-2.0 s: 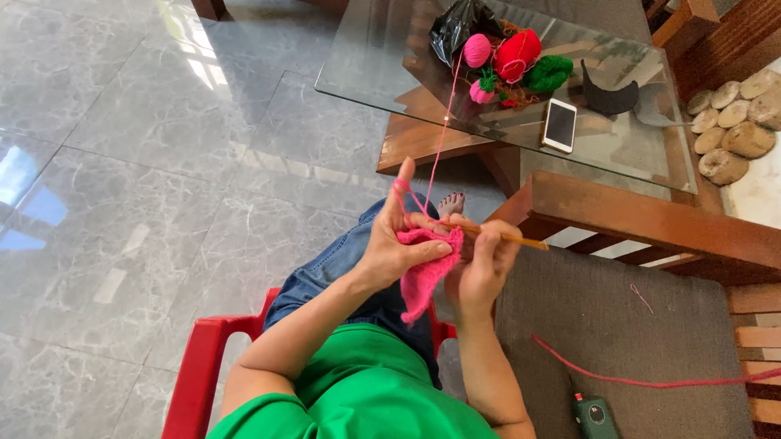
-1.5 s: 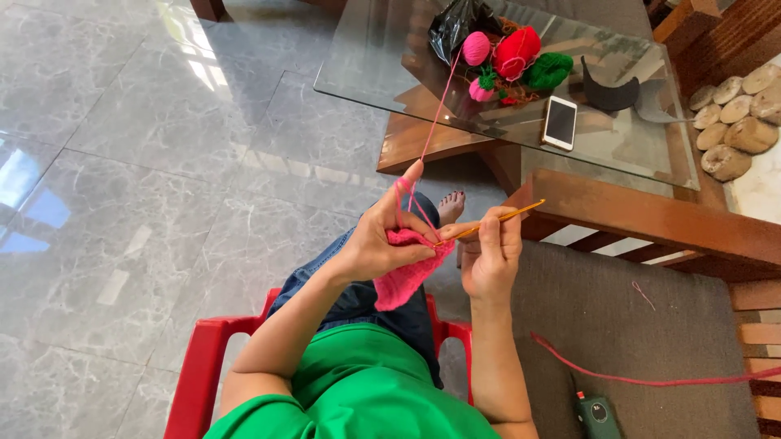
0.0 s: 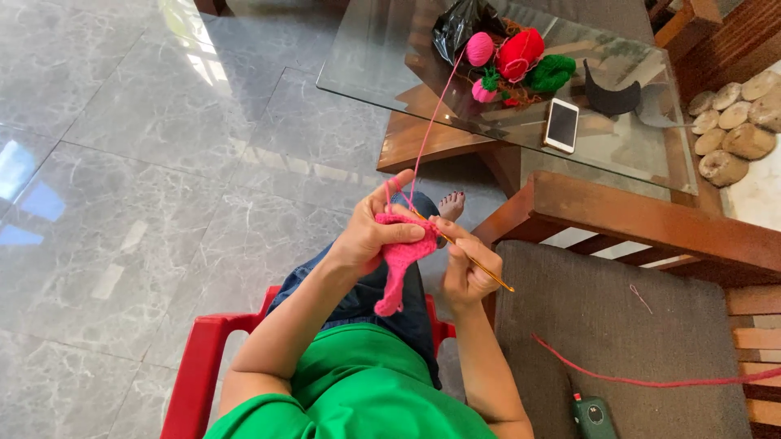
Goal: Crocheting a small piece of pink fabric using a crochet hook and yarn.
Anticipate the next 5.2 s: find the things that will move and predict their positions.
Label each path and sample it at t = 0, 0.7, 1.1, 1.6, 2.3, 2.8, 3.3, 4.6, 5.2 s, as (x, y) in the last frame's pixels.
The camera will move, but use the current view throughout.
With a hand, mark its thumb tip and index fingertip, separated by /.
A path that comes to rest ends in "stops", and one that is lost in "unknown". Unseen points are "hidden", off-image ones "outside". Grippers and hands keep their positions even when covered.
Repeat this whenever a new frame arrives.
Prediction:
pink crocheted fabric: (403, 254) (401, 267) (427, 259) (418, 274) (403, 270) (413, 274) (434, 254) (410, 272) (393, 291)
orange crochet hook: (459, 245) (495, 239) (470, 237) (464, 250) (504, 253) (483, 240) (472, 239) (509, 255) (501, 240)
left hand: (421, 236)/(409, 176) (428, 251)/(424, 179) (437, 235)/(414, 165) (440, 243)/(411, 166) (428, 251)/(440, 193) (430, 257)/(434, 194) (442, 242)/(426, 183) (437, 257)/(445, 207) (429, 270)/(450, 238)
right hand: (453, 245)/(455, 242) (496, 234)/(493, 242) (460, 233)/(463, 229) (446, 242)/(443, 241) (482, 243)/(481, 244) (475, 237)/(476, 238) (464, 235)/(463, 234) (506, 249)/(497, 252) (504, 237)/(494, 240)

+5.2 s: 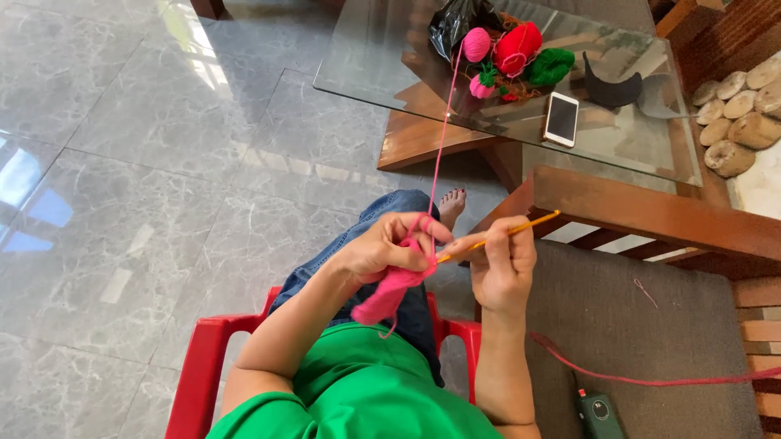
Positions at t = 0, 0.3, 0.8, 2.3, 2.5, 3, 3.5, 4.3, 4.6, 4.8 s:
pink crocheted fabric: (390, 290) (424, 256) (459, 262) (415, 268) (420, 262) (421, 263) (402, 273) (413, 253) (417, 255) (419, 247)
orange crochet hook: (498, 237) (477, 229) (504, 225) (457, 260) (460, 251) (482, 237) (494, 236) (487, 266) (453, 289) (452, 271)
left hand: (427, 269)/(448, 236) (440, 232)/(431, 197) (422, 222)/(411, 219) (438, 234)/(399, 173) (439, 231)/(394, 165) (441, 257)/(430, 177) (432, 261)/(442, 200) (431, 233)/(438, 218) (426, 221)/(412, 176) (441, 235)/(424, 180)
right hand: (501, 234)/(491, 237) (483, 226)/(479, 230) (511, 222)/(513, 223) (433, 247)/(446, 254) (443, 241)/(451, 242) (481, 237)/(481, 230) (490, 234)/(482, 228) (449, 251)/(446, 243) (428, 252)/(427, 245) (435, 248)/(431, 242)

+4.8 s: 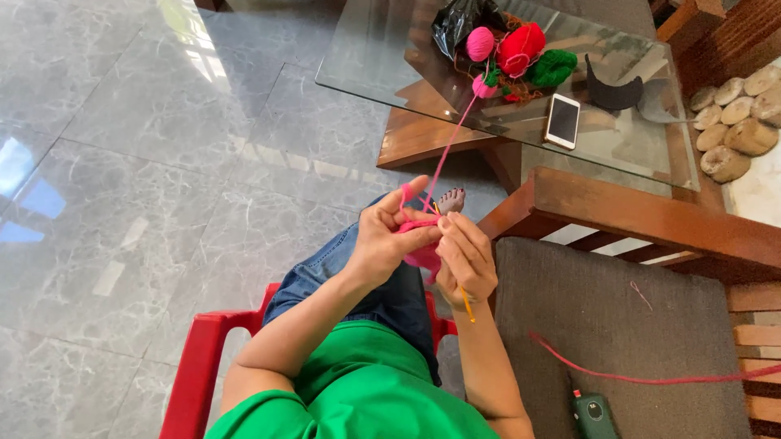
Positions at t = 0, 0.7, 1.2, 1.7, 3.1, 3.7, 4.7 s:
pink crocheted fabric: (422, 246) (405, 268) (425, 266) (423, 256) (424, 275) (428, 253) (431, 274)
orange crochet hook: (456, 271) (501, 261) (485, 241) (462, 250) (501, 246) (484, 254) (468, 255)
left hand: (445, 235)/(428, 179) (429, 255)/(438, 219) (437, 250)/(430, 215) (434, 231)/(395, 158) (440, 258)/(432, 175) (410, 204)/(387, 150) (444, 244)/(430, 185)
right hand: (439, 247)/(435, 241) (475, 251)/(469, 249) (464, 235)/(461, 236) (441, 239)/(439, 239) (487, 243)/(480, 243) (469, 247)/(464, 240) (449, 249)/(450, 247)

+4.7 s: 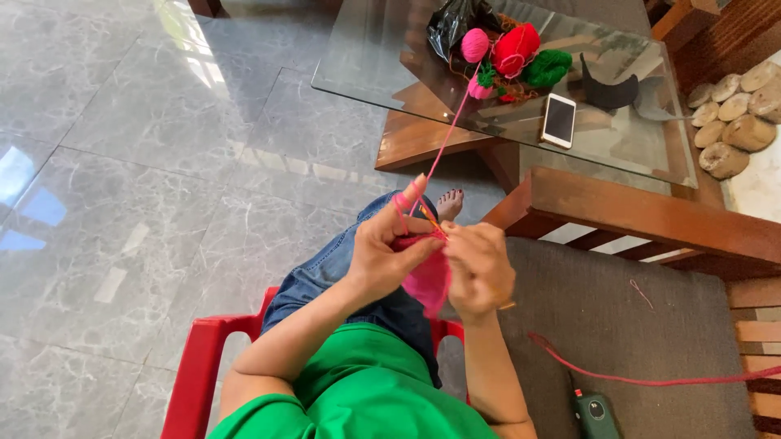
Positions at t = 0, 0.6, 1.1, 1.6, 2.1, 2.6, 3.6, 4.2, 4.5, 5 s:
pink crocheted fabric: (427, 273) (429, 264) (430, 267) (412, 286) (423, 283) (403, 305) (444, 255) (435, 271) (432, 267) (414, 260)
orange crochet hook: (464, 254) (452, 241) (490, 259) (509, 265) (505, 269) (506, 266) (478, 229) (475, 228) (487, 230) (458, 250)
left hand: (440, 243)/(424, 185) (440, 242)/(422, 179) (437, 251)/(431, 187) (426, 263)/(445, 218) (439, 263)/(449, 214) (423, 287)/(455, 253) (445, 251)/(441, 205) (397, 229)/(404, 253) (447, 248)/(442, 222) (439, 235)/(424, 177)
right hand: (444, 249)/(445, 247) (442, 243)/(442, 238) (478, 254)/(471, 251) (499, 263)/(490, 266) (474, 259)/(467, 261) (487, 268)/(477, 269) (480, 223)/(472, 225) (482, 222)/(474, 226) (496, 225)/(489, 228) (446, 238)/(449, 235)

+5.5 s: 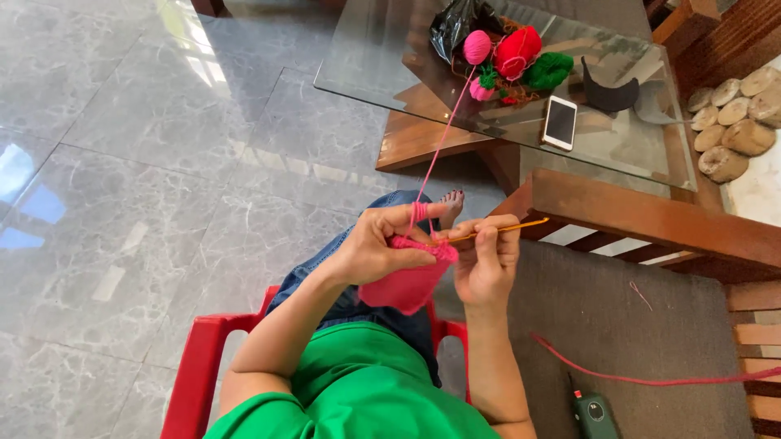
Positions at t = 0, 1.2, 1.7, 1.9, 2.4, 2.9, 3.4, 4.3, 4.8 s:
pink crocheted fabric: (404, 280) (413, 280) (401, 283) (403, 284) (421, 268) (429, 267) (432, 271) (443, 279) (433, 281)
orange crochet hook: (493, 232) (457, 258) (500, 280) (501, 252) (483, 237) (476, 242) (479, 249) (487, 252) (488, 265)
left hand: (438, 266)/(447, 209) (446, 250)/(436, 191) (432, 249)/(436, 207) (428, 253)/(431, 227) (443, 253)/(440, 219) (411, 220)/(408, 225) (413, 218)/(415, 192) (400, 233)/(402, 252) (452, 260)/(426, 179)
right hand: (492, 228)/(483, 229) (444, 254)/(446, 249) (483, 270)/(480, 266) (496, 247)/(494, 254) (476, 230)/(476, 236) (476, 238)/(475, 244) (479, 243)/(476, 248) (488, 247)/(484, 252) (476, 252)/(475, 255)

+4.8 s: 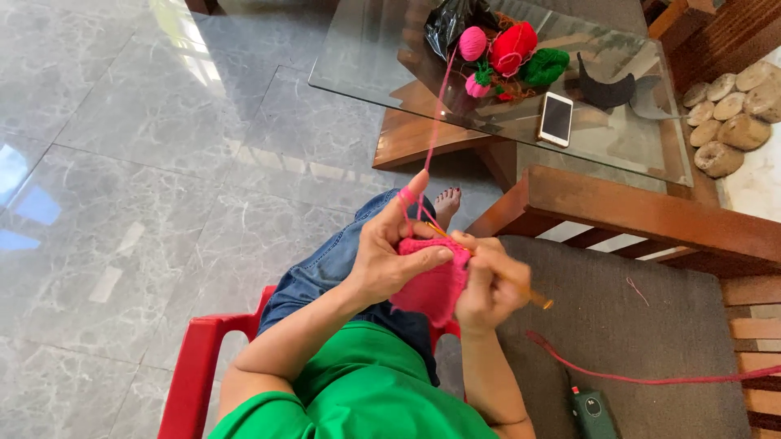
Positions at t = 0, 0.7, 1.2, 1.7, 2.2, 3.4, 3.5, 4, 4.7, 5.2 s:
pink crocheted fabric: (431, 280) (415, 286) (400, 295) (409, 297) (429, 274) (411, 278) (411, 280) (403, 291) (432, 258) (421, 280)
orange crochet hook: (486, 263) (499, 265) (506, 263) (492, 242) (479, 249) (499, 252) (499, 259) (504, 268) (501, 279) (497, 284)
left hand: (449, 259)/(423, 177) (437, 264)/(430, 192) (431, 270)/(451, 223) (432, 268)/(445, 227) (447, 255)/(442, 200) (428, 253)/(426, 209) (428, 254)/(427, 211) (423, 257)/(422, 233) (446, 247)/(438, 212) (436, 246)/(432, 211)
right hand: (474, 251)/(473, 254) (489, 256)/(479, 260) (497, 258)/(492, 261) (492, 240)/(487, 240) (471, 239)/(468, 245) (491, 250)/(486, 243) (489, 254)/(486, 251) (493, 265)/(491, 260) (489, 273)/(486, 269) (484, 278)/(483, 270)

